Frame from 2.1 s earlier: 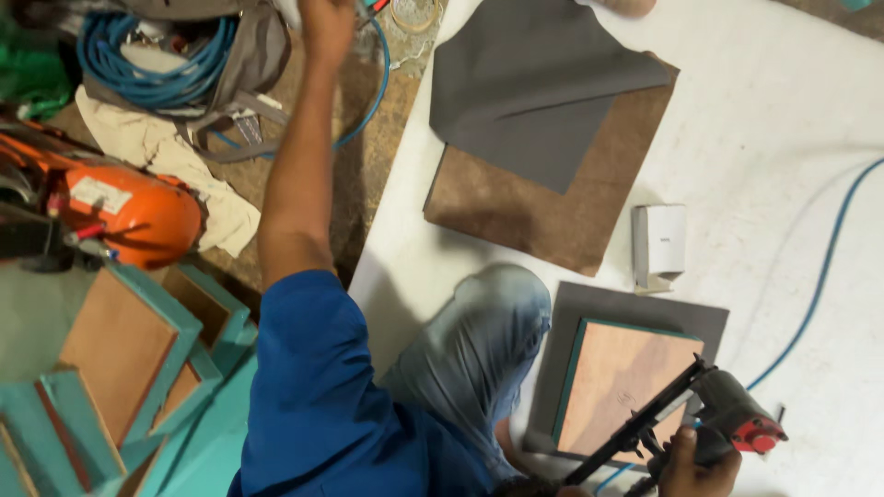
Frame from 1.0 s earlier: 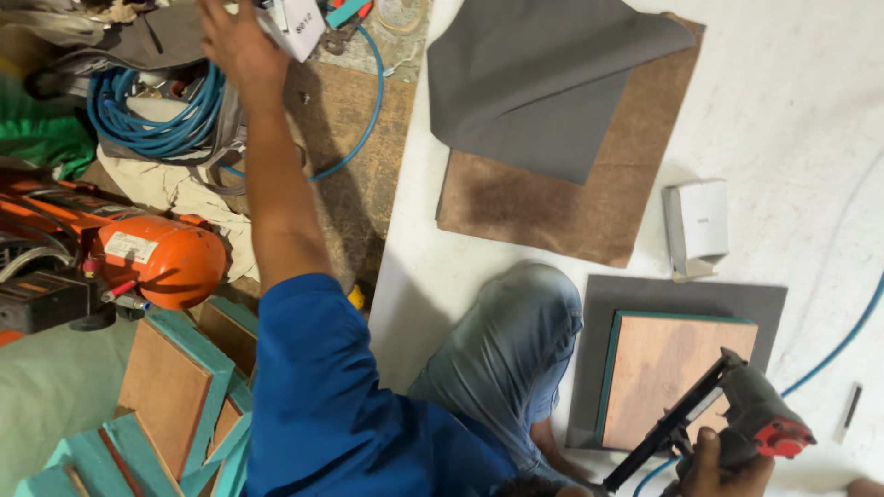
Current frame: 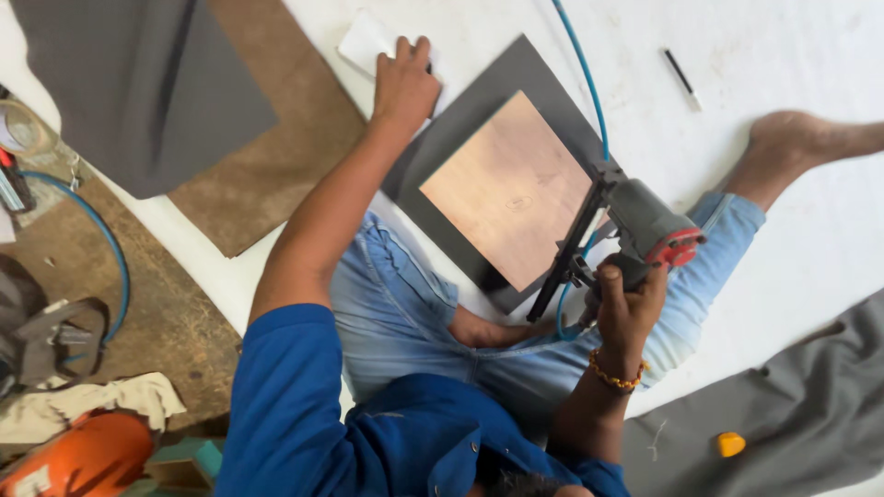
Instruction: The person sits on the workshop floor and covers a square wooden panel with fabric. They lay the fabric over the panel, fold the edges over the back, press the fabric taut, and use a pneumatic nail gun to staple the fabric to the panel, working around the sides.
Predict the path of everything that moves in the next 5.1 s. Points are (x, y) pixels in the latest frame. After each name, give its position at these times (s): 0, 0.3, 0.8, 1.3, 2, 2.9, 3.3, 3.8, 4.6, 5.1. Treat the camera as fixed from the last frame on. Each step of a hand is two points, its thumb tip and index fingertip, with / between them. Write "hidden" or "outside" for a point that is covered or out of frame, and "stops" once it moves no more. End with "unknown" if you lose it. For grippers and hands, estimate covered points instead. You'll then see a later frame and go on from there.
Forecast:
grey and red pneumatic staple gun: (622, 237) (644, 249) (668, 261) (681, 266) (717, 287) (714, 290) (717, 294) (717, 288) (713, 291) (709, 280)
silver strip of staples: hidden hidden hidden hidden (619, 252) (677, 245) (700, 269) (741, 310) (729, 313) hidden
silver strip of staples: hidden hidden (497, 113) (497, 160) (538, 154) stops
left hand: (420, 92)/(420, 90) (403, 87)/(402, 85) (480, 87)/(470, 82) (480, 116)/(470, 117) (571, 247)/(566, 244) (630, 261)/(628, 255) (648, 286)/(656, 287) (673, 332)/(696, 339) (670, 327)/(690, 333) (657, 319)/(692, 268)
right hand: (612, 263)/(626, 257) (622, 280)/(634, 267) (635, 287)/(652, 271) (649, 284)/(663, 267) (717, 316)/(693, 279) (717, 302)/(691, 267) (720, 301)/(695, 266) (715, 295)/(697, 268) (714, 292)/(699, 274) (712, 282)/(699, 262)

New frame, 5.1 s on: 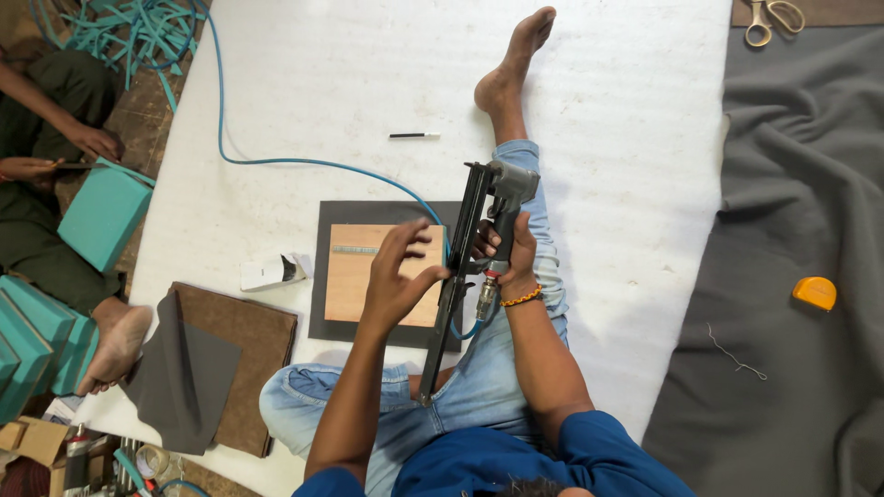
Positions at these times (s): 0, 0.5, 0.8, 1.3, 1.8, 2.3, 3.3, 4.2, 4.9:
grey and red pneumatic staple gun: (490, 218) (499, 212) (462, 248) (532, 242) (590, 216) (633, 197) (611, 222) stops
square wooden panel with teal foam: (376, 273) (376, 273) (376, 273) (376, 273) (376, 273) (376, 273) (376, 273) (376, 273) (367, 252)
small open white staple box: (274, 272) (274, 272) (274, 272) (274, 272) (274, 272) (274, 272) (278, 278) (284, 266) (241, 260)
blue air hose: (352, 168) (352, 168) (352, 168) (347, 170) outside (662, 123) (665, 135) stops
left hand: (445, 274)/(427, 229) (413, 331)/(440, 319) (341, 313)/(381, 294) (397, 280)/(405, 258) (400, 321)/(392, 311) (411, 324)/(405, 313) (284, 282)/(277, 269) (297, 285)/(294, 261) (352, 256)/(316, 248)
right hand: (528, 212)/(494, 212) (526, 215)/(503, 216) (487, 254)/(470, 265) (556, 263)/(529, 254) (733, 191)/(749, 165) (636, 222)/(633, 208) (532, 222)/(535, 217) (464, 309)/(487, 298) (462, 263)/(480, 255)

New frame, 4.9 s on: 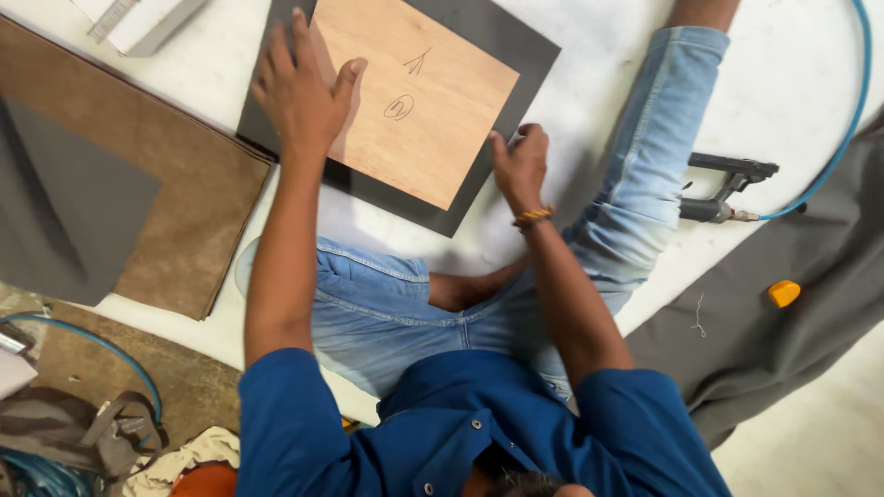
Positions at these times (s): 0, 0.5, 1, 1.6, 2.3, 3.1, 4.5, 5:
grey and red pneumatic staple gun: (711, 188) (711, 188) (711, 188) (711, 188) (711, 188) (714, 173) (560, 161) outside
square wooden panel with teal foam: (412, 94) (425, 133) stops
square fabric piece, brown with grey backing: (477, 25) (434, 27) (436, 29) (446, 52) (443, 44) (497, 48) (508, 44) (434, 21)
blue air hose: (854, 124) (854, 124) (854, 124) (854, 124) (854, 124) (854, 124) (794, 120) (809, 1)
left hand: (355, 64)/(289, 20) (374, 121)/(319, 110) (489, 130)/(480, 87) (492, 141)/(494, 96) (502, 159)/(495, 111) (508, 151)/(519, 122) (503, 135)/(528, 115) (422, 105)/(415, 87)
right hand: (498, 134)/(521, 131) (510, 129)/(524, 130) (502, 137)/(515, 135) (501, 145)/(508, 151) (488, 129)/(490, 136) (689, 205)/(705, 188) (590, 147)/(583, 125) outside

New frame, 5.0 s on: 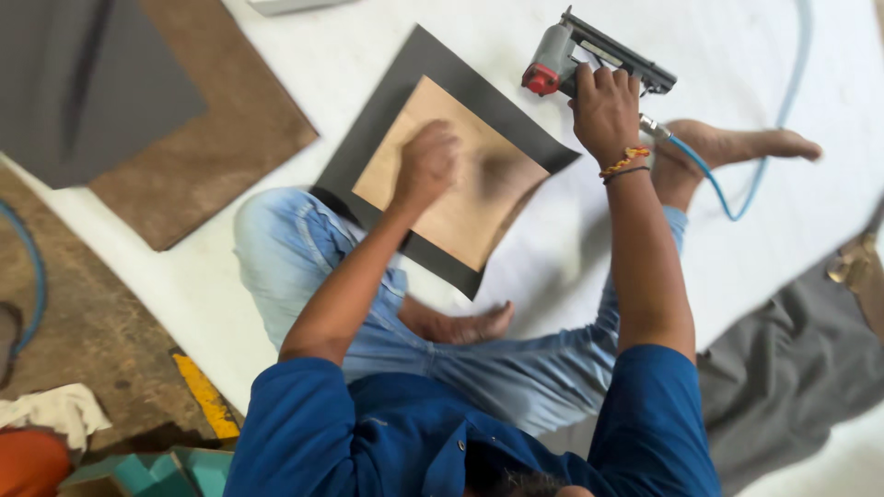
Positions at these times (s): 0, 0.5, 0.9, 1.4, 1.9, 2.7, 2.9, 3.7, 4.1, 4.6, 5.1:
grey and red pneumatic staple gun: (591, 62) (536, 38) (536, 38) (536, 38) (536, 38) (509, 76) (444, 122) (461, 128) (710, 227) (636, 307) (645, 320)
square wooden panel with teal foam: (450, 174) (450, 174) (450, 174) (450, 174) (450, 174) (450, 174) (450, 174) (450, 174) (463, 170) (469, 182) (484, 122)
square fabric piece, brown with grey backing: (490, 99) (467, 84) (491, 106) (494, 113) (528, 136) (485, 98) (480, 84) (492, 90) (503, 105) (507, 112) (417, 8)
blue air hose: (753, 186) (703, 137) (703, 137) (703, 137) (703, 137) (704, 35) (681, 34) (686, 30) (716, 51) (727, 322) (727, 322)
left hand: (453, 155)/(454, 139) (383, 120)/(365, 116) (381, 105)/(370, 110) (400, 144)/(397, 143) (417, 170)/(410, 135) (420, 175)/(421, 149) (420, 162)/(415, 129) (428, 167)/(432, 155) (426, 153)/(422, 149) (425, 150)/(411, 126) (400, 163)/(393, 146)
right hand: (573, 100)/(584, 71) (491, 118)/(485, 87) (390, 147)/(389, 127) (406, 143)/(410, 125) (475, 89)/(470, 84) (518, 116)/(542, 99) (462, 159)/(470, 129) (475, 164)/(483, 138) (694, 265)/(722, 247) (604, 315)/(615, 296) (641, 283)/(649, 279)

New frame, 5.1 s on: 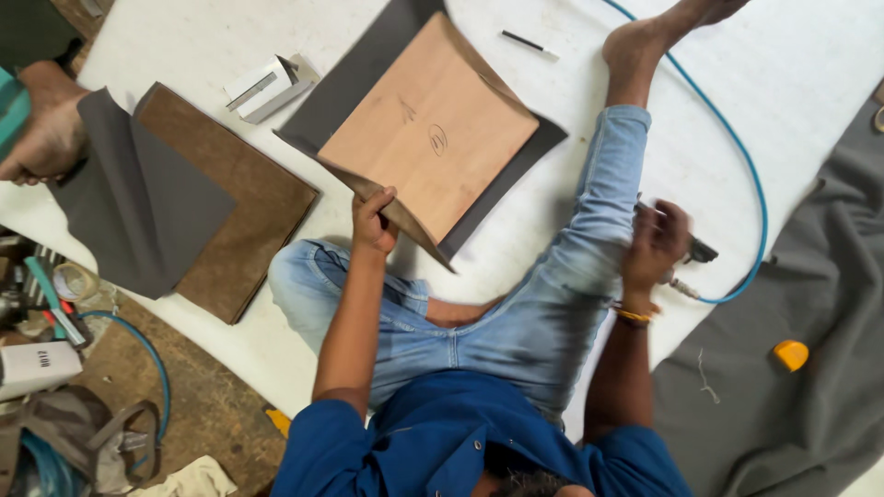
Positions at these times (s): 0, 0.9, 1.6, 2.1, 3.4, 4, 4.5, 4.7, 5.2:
square wooden panel with teal foam: (428, 127) (453, 153) (455, 173) (464, 178) (535, 170) (500, 211) (495, 220) (516, 223) (517, 224)
square fabric piece, brown with grey backing: (356, 72) (388, 101) (398, 209) (410, 233) (514, 218) (482, 203) (484, 208) (512, 166) (517, 198)
left hand: (390, 192)/(381, 181) (427, 215)/(413, 199) (505, 258)/(503, 258) (455, 120)/(437, 107) (536, 261)/(508, 217) (490, 148)/(515, 144) (504, 216)/(479, 174) (521, 216)/(505, 172) (520, 215)/(507, 163)
right hand: (646, 213)/(653, 206) (507, 178)/(515, 186) (468, 174)/(466, 175) (488, 229)/(504, 239) (527, 171)/(535, 138) (510, 214)/(522, 185) (501, 236)/(507, 208) (520, 230)/(512, 210) (532, 177)/(524, 190)

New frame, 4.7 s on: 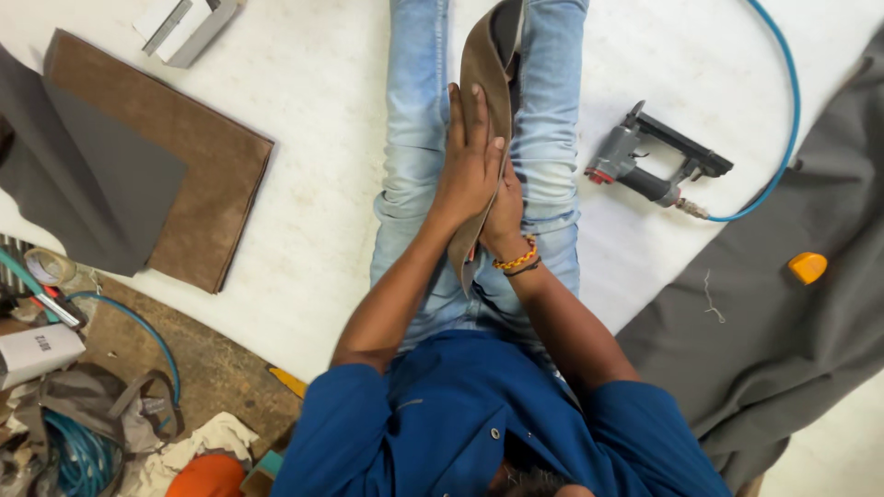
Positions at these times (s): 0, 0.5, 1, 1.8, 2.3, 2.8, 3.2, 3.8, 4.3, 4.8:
grey and red pneumatic staple gun: (649, 157) (649, 157) (649, 157) (649, 157) (649, 157) (648, 158) (647, 130) (492, 153) (495, 147) (680, 176)
square wooden panel with teal foam: (493, 152) (494, 152) (499, 160) (495, 161) (477, 157) (467, 158) (462, 158) (458, 164) (460, 166) (476, 157)
square fabric piece, brown with grey backing: (483, 83) (492, 122) (497, 152) (487, 161) (472, 124) (434, 118) (418, 116) (416, 117) (420, 110) (453, 142)
blue air hose: (796, 117) (796, 117) (796, 117) (796, 117) (796, 117) (796, 117) (743, 85) (681, 107) (675, 112) (648, 25)
left hand: (498, 143)/(474, 92) (499, 141)/(476, 80) (482, 127)/(472, 84) (470, 90)/(470, 54) (485, 150)/(476, 91) (447, 143)/(433, 80) (441, 148)/(417, 83) (437, 152)/(413, 86) (448, 146)/(415, 82) (475, 203)/(438, 144)
right hand: (500, 159)/(490, 136) (509, 93)/(501, 110) (529, 110)/(521, 129) (515, 120)/(513, 136) (486, 119)/(481, 128) (608, 196)/(636, 177) (638, 168)/(638, 148) (511, 179)/(504, 173) (513, 169)/(509, 164) (644, 193)/(674, 170)

